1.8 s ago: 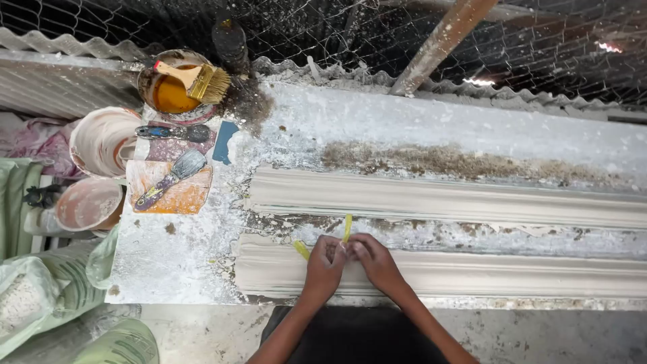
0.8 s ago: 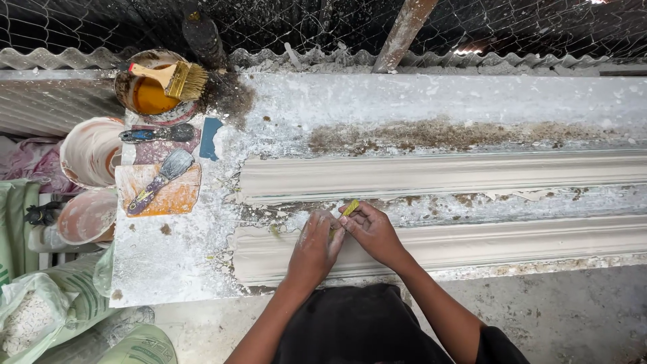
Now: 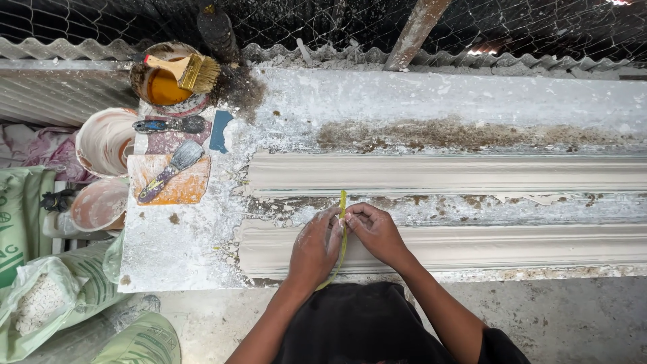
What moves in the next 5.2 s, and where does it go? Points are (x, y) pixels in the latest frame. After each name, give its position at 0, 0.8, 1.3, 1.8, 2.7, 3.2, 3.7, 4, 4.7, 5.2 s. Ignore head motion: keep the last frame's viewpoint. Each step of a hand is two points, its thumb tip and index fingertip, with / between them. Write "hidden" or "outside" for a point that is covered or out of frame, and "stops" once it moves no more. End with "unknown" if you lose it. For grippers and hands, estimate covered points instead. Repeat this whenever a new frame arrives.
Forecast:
yellow plastic string: (344, 231) (345, 213) (346, 216) (350, 230) (351, 245) (388, 244) (481, 216) (501, 215) (629, 191) (516, 224)
yellow plastic strand: hidden hidden hidden hidden hidden hidden hidden hidden (347, 202) (364, 193)
left hand: (341, 228)/(334, 208) (337, 222)/(337, 215) (345, 232)/(338, 216) (346, 233)/(344, 220) (339, 229)/(339, 225) (385, 235)/(378, 226) (482, 222)/(470, 214) (498, 217)/(485, 210) (333, 164)/(324, 166) (534, 209)/(517, 193)
right hand: (348, 218)/(344, 215) (350, 222)/(347, 211) (349, 218)/(352, 217) (355, 227)/(349, 223) (355, 232)/(355, 225) (388, 230)/(393, 226) (474, 218)/(472, 212) (499, 218)/(494, 212) outside (511, 202)/(504, 198)

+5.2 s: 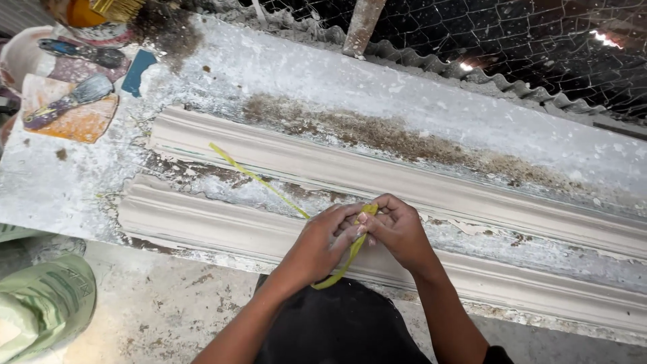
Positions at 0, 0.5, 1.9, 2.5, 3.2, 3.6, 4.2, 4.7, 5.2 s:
yellow plastic string: (357, 243) (366, 212) (353, 220) (469, 218) (369, 226) (364, 228) (355, 217) (374, 222) (419, 212)
yellow plastic strand: hidden hidden hidden hidden hidden hidden hidden (320, 222) (265, 196)
left hand: (364, 229)/(364, 210) (355, 219)/(357, 210) (329, 215)/(324, 207) (196, 160)/(179, 151) (361, 227)/(361, 213) (360, 229)/(357, 218) (352, 229)/(348, 219) (319, 224)/(326, 221) (228, 174)/(234, 177)
right hand: (366, 218)/(366, 213) (364, 216)/(359, 207) (354, 230)/(352, 227) (497, 206)/(492, 203) (375, 221)/(373, 212) (369, 226)/(367, 218) (356, 226)/(359, 220) (401, 206)/(392, 207) (475, 216)/(471, 216)

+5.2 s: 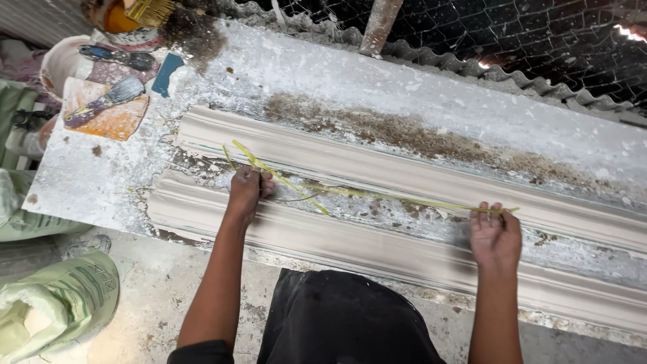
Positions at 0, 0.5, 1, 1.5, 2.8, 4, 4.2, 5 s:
yellow plastic string: (445, 205) (439, 208) (420, 223) (408, 242) (394, 227) (289, 227) (271, 240) (267, 243)
yellow plastic strand: (293, 185) (281, 191) (262, 184) stops
left hand: (257, 167)/(262, 171) (285, 159)/(270, 141) (381, 248)/(385, 249) (392, 218)/(394, 227) (359, 219)/(365, 214) (278, 280)/(284, 274) (276, 293)/(282, 291) (271, 227)/(276, 231)
right hand: (505, 208)/(500, 209) (463, 193)/(456, 199) (450, 183)/(445, 190) (423, 201)/(408, 207) (438, 222)/(417, 214) (304, 251)/(303, 259) (303, 277)/(293, 275) (274, 236)/(275, 230)

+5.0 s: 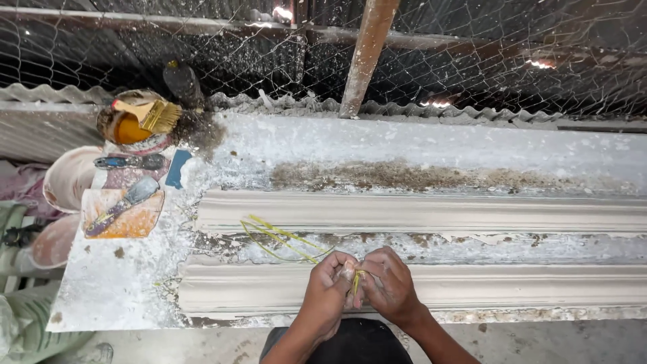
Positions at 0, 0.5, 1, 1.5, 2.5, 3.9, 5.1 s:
yellow plastic string: (357, 280) (364, 268) (372, 255) (355, 260) (366, 259) (373, 262) (487, 237)
left hand: (355, 264)/(360, 267) (359, 263)/(360, 262) (362, 266)/(368, 258) (349, 262)/(354, 261) (363, 265)/(363, 262) (362, 279)/(373, 279) (476, 249)/(485, 247)
right hand: (362, 272)/(363, 265) (364, 270)/(375, 267) (379, 257)/(380, 252) (360, 272)/(358, 257) (372, 264)/(372, 256) (384, 260)/(374, 262) (514, 233)/(510, 229)

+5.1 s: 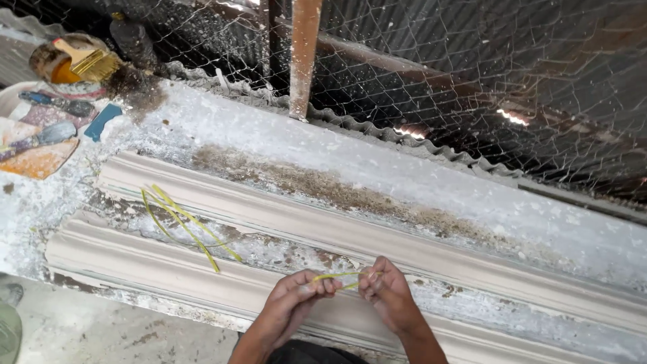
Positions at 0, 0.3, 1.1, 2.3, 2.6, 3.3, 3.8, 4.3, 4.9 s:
yellow plastic string: (341, 278) (349, 299) (245, 288) (179, 287) (191, 268) (267, 261) (261, 251) stops
yellow plastic strand: (186, 229) (186, 229) (186, 229) (186, 229) (186, 229) (198, 235) (205, 239) (268, 271) (257, 261)
left hand: (317, 286)/(331, 287) (343, 322)/(351, 329) (253, 321)/(260, 319) (216, 258)/(211, 258) (216, 243)/(211, 228) (225, 254)/(224, 248) (229, 265)/(232, 257) (237, 285)/(244, 282) (243, 251)/(250, 250)
right hand: (369, 282)/(372, 277) (358, 282)/(356, 277) (291, 277)/(299, 271) (227, 297)/(239, 296) (236, 285)/(242, 285) (290, 258)/(304, 245) (271, 263)/(262, 271) (293, 237)/(284, 241) (263, 248)/(252, 243)

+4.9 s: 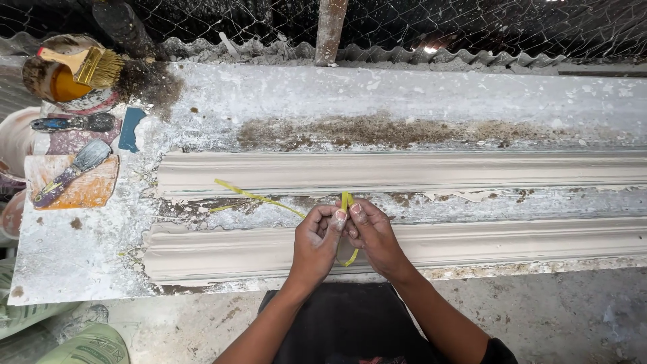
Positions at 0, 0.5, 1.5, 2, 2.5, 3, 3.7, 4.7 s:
yellow plastic strand: (349, 222) (355, 248) (362, 205) (352, 204) (359, 256) (354, 263) (343, 249) (361, 224)
left hand: (343, 217)/(346, 214) (335, 230)/(341, 204) (336, 228)/(335, 230) (348, 242)/(347, 229) (356, 277)/(362, 273) (362, 276)/(369, 271) (341, 227)/(348, 230) (360, 235)/(357, 226)
right hand: (356, 209)/(340, 207) (345, 216)/(334, 214) (343, 222)/(329, 216) (351, 219)/(345, 218) (366, 268)/(356, 267) (364, 274)/(360, 272) (350, 237)/(350, 230) (363, 228)/(370, 227)

